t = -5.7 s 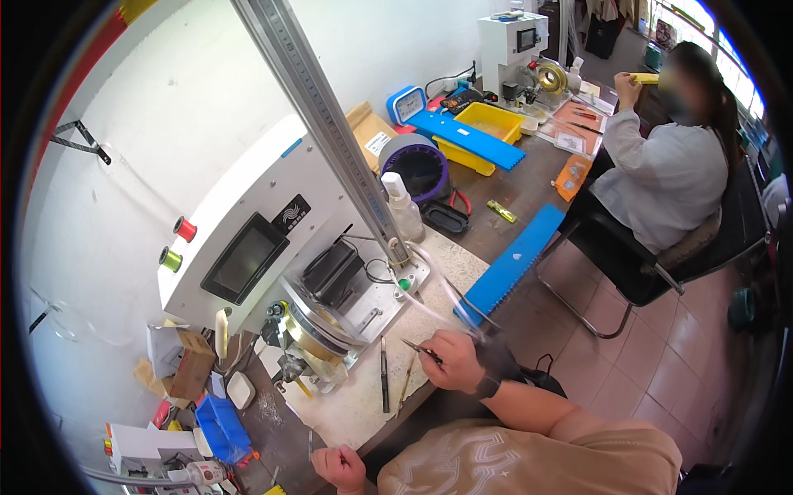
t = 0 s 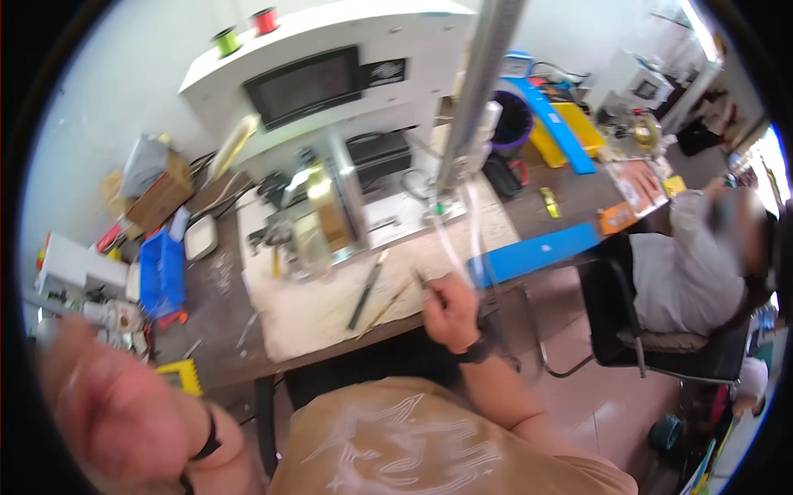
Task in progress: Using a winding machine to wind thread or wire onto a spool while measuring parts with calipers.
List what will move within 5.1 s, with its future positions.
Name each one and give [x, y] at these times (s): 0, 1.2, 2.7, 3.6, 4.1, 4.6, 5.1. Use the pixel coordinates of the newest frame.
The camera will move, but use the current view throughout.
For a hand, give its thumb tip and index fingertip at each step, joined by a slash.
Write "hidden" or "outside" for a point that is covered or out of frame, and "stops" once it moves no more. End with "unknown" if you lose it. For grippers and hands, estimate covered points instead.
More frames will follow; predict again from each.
small metal thread snips: [428, 286] [314, 275] [309, 248] [426, 269] [423, 257] stops
left hand: [90, 425]/[60, 339] [270, 242]/[272, 233] [276, 246]/[269, 242] [163, 291]/[160, 291] [147, 298]/[148, 302] [157, 283]/[158, 288] [188, 280]/[188, 284]
right hand: [427, 290]/[431, 287] [316, 283]/[307, 271] [311, 267]/[314, 237] [427, 282]/[434, 263] [428, 265]/[432, 252] [434, 268]/[433, 263] [432, 272]/[430, 265]

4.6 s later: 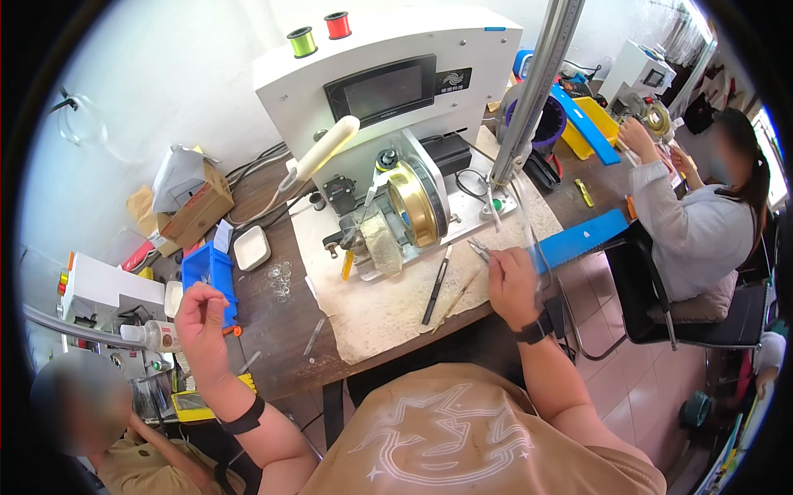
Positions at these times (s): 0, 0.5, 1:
left hand: [218, 296]/[218, 302] [252, 291]/[250, 295] [255, 278]/[253, 287]

